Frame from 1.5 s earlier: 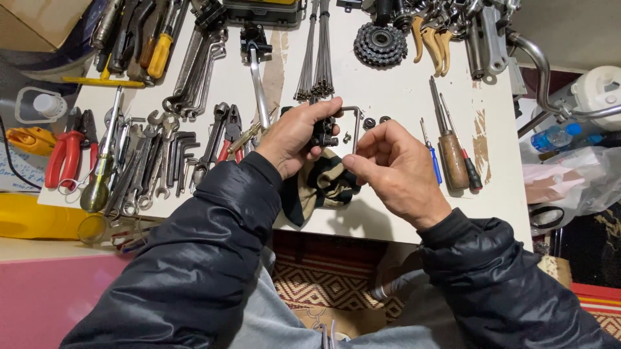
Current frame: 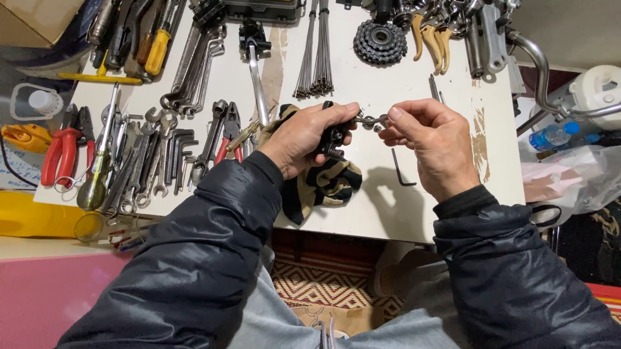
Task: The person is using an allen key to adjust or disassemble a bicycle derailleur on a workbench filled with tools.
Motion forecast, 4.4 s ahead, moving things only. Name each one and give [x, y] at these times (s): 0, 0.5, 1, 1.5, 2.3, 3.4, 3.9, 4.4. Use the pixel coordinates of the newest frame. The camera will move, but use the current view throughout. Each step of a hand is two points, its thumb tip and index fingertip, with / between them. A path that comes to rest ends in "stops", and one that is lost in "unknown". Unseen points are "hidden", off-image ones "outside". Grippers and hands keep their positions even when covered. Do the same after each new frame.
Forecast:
black bicycle derailleur: [333, 136] [332, 134] [331, 134] [334, 136] [334, 136] [328, 116] [326, 113] [332, 120]
silver L-shaped allen key: [376, 120] [373, 119] [369, 119] [370, 122] [369, 124] [365, 138] stops
left hand: [358, 103]/[357, 123] [356, 103]/[356, 123] [355, 101]/[355, 121] [359, 103]/[358, 124] [359, 102]/[357, 123] [343, 78]/[346, 99] [345, 77]/[347, 91] [346, 80]/[349, 103]
right hand: [389, 108]/[392, 108] [381, 117]/[384, 109] [379, 123]/[382, 110] [371, 122]/[366, 117] [373, 125]/[370, 116] [362, 142]/[356, 134] [366, 139]/[354, 138] [360, 148]/[353, 142]

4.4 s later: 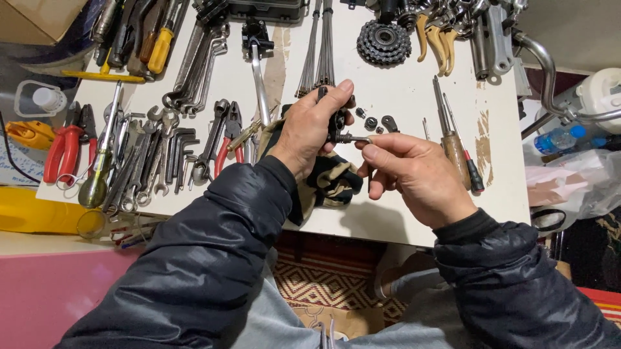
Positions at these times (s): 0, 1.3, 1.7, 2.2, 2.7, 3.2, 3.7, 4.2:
black bicycle derailleur: [335, 121] [348, 140] [340, 132] [333, 124] [342, 140] [348, 140] [340, 134] [335, 130]
silver L-shaped allen key: [367, 141] [382, 146] [357, 147] [366, 148] [368, 159] [380, 156] [358, 152] [366, 153]
left hand: [350, 81]/[352, 104] [366, 114]/[360, 132] [354, 101]/[353, 119] [341, 89]/[344, 109] [363, 111]/[363, 130] [368, 117]/[360, 131] [354, 109]/[348, 124] [348, 100]/[348, 116]
right hand: [363, 150]/[356, 144] [382, 124]/[391, 96] [366, 142]/[364, 142] [358, 179]/[360, 163] [381, 168]/[371, 157] [394, 120]/[388, 114] [368, 153]/[368, 156] [350, 188]/[350, 171]

